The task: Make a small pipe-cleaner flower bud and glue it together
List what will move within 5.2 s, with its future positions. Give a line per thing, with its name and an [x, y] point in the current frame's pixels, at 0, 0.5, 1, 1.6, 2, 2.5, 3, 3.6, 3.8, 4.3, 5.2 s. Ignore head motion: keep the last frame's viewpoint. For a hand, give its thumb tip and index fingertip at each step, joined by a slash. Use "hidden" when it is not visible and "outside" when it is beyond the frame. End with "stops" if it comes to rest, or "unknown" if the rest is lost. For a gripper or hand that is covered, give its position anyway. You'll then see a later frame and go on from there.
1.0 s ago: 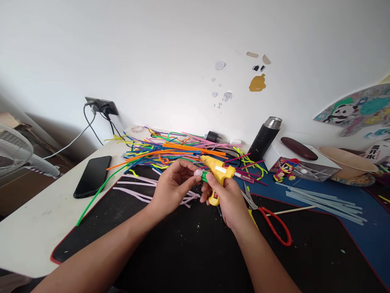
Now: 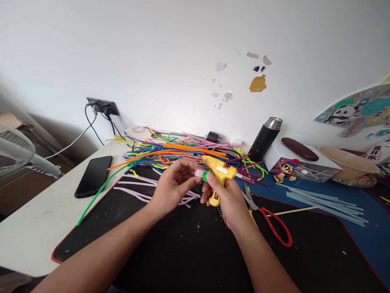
left hand: [204, 179]/[198, 170] [205, 179]/[197, 170] [203, 177]/[196, 171] [200, 179]/[199, 175] [199, 180]/[199, 176] [200, 181]/[201, 179] [199, 179]/[197, 177] [199, 172]/[190, 168] [202, 176]/[193, 172] [205, 176]/[195, 172] [205, 178]/[199, 169]
right hand: [206, 172]/[204, 184] [206, 172]/[204, 184] [205, 172]/[202, 184] [204, 172]/[201, 183] [204, 172]/[201, 184] [204, 172]/[199, 180] [204, 172]/[200, 182] [207, 171]/[203, 184] [207, 170]/[201, 177] [207, 170]/[203, 183] [206, 171]/[203, 183]

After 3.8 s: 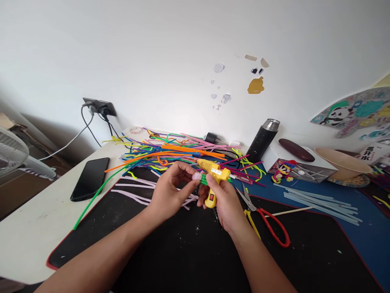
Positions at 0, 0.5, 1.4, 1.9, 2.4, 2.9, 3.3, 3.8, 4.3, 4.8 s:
pink and green pipe-cleaner flower bud: [200, 177] [201, 178] [201, 176] [199, 177] [199, 178] [200, 177] [200, 179] [200, 178] [199, 176] [186, 164]
left hand: [201, 178]/[193, 174] [204, 179]/[195, 174] [205, 180]/[198, 172] [202, 177]/[197, 169] [202, 179]/[197, 169] [203, 179]/[198, 171] [202, 180]/[203, 174] [203, 180]/[198, 173] [204, 183]/[203, 172] [191, 165]/[188, 161]
right hand: [207, 172]/[200, 179] [206, 172]/[202, 185] [205, 173]/[202, 185] [203, 175]/[197, 178] [204, 175]/[200, 186] [204, 174]/[200, 187] [204, 175]/[198, 180] [204, 174]/[197, 178] [206, 174]/[197, 172] [211, 170]/[204, 179]

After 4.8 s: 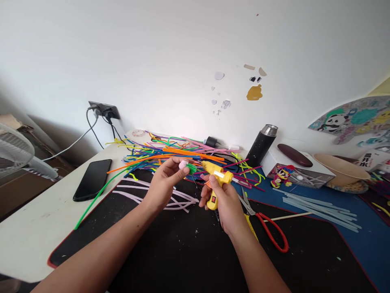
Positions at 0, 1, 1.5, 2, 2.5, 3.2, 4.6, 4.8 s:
yellow hot glue gun: [218, 175] [219, 177] [212, 196] [211, 199] [210, 201] stops
pink and green pipe-cleaner flower bud: [186, 167] [175, 159] [175, 161] [177, 162] [175, 160] [175, 160] [179, 162] [181, 161]
left hand: [191, 168]/[188, 164] [177, 157]/[178, 158] [177, 157]/[180, 158] [179, 158]/[181, 159] [177, 157]/[179, 158] [177, 157]/[178, 157] [183, 162]/[183, 162] [185, 164]/[185, 161]
right hand: [210, 173]/[203, 181] [215, 178]/[210, 181] [212, 203]/[214, 191] [217, 207]/[216, 194] [215, 208]/[214, 195] [193, 196]/[193, 192] [190, 172]/[191, 172] [196, 161]/[196, 165]

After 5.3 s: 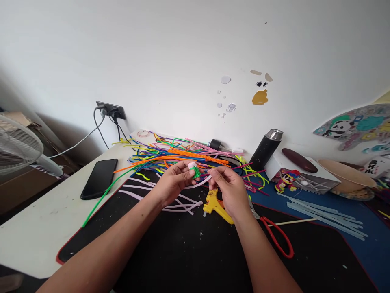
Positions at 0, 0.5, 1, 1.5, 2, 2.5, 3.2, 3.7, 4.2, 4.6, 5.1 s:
pink and green pipe-cleaner flower bud: [194, 168] [199, 174] [205, 184] [201, 177] [183, 160] [189, 165] [198, 165] [197, 166] [195, 165] [190, 160] [187, 160]
pale pink pipe cleaner: [190, 186] [202, 182] [211, 185] [207, 180] [220, 219] [219, 219] [216, 218] [215, 222] [211, 222] [209, 218] [206, 217]
left hand: [198, 171]/[196, 168] [204, 176]/[199, 171] [211, 190]/[205, 183] [208, 182]/[203, 176] [186, 160]/[182, 157] [195, 167]/[190, 163] [198, 171]/[196, 163] [198, 170]/[197, 164] [197, 169]/[195, 162] [191, 163]/[190, 158] [187, 161]/[187, 157]
right hand: [211, 168]/[210, 173] [224, 163]/[220, 167] [224, 163]/[219, 168] [204, 172]/[204, 176] [232, 160]/[226, 173] [206, 171]/[202, 181] [199, 174]/[196, 182] [196, 176]/[195, 183] [194, 177]/[193, 185] [199, 175]/[198, 182] [216, 190]/[216, 187]

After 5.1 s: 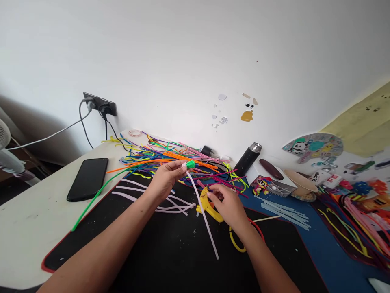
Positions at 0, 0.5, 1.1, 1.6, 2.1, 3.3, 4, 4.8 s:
yellow hot glue gun: [207, 205] [203, 204] [211, 200] [231, 192] [211, 188] [209, 183] stops
pale pink pipe cleaner: [204, 215] [203, 216] [203, 217] [206, 219] stops
left hand: [189, 167]/[187, 162] [188, 167]/[187, 164] [188, 168]/[187, 164] [191, 170]/[190, 165] [194, 175]/[192, 167] stops
right hand: [209, 192]/[208, 190] [209, 212]/[207, 201] [211, 204]/[211, 202] [224, 191]/[224, 201] [204, 190]/[210, 215] [203, 184]/[203, 195] [202, 184]/[202, 196] [202, 184]/[204, 204]

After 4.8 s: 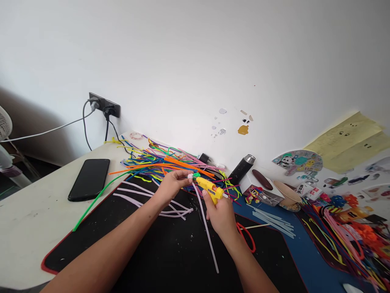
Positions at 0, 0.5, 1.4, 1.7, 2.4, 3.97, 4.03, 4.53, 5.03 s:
yellow hot glue gun: [210, 189] [218, 192] [218, 196] [220, 192] [217, 190] hidden [212, 191] stops
right hand: [203, 190]/[204, 209] [217, 188]/[207, 199] [220, 194]/[209, 205] [219, 192]/[210, 206] [214, 188]/[210, 208] unknown

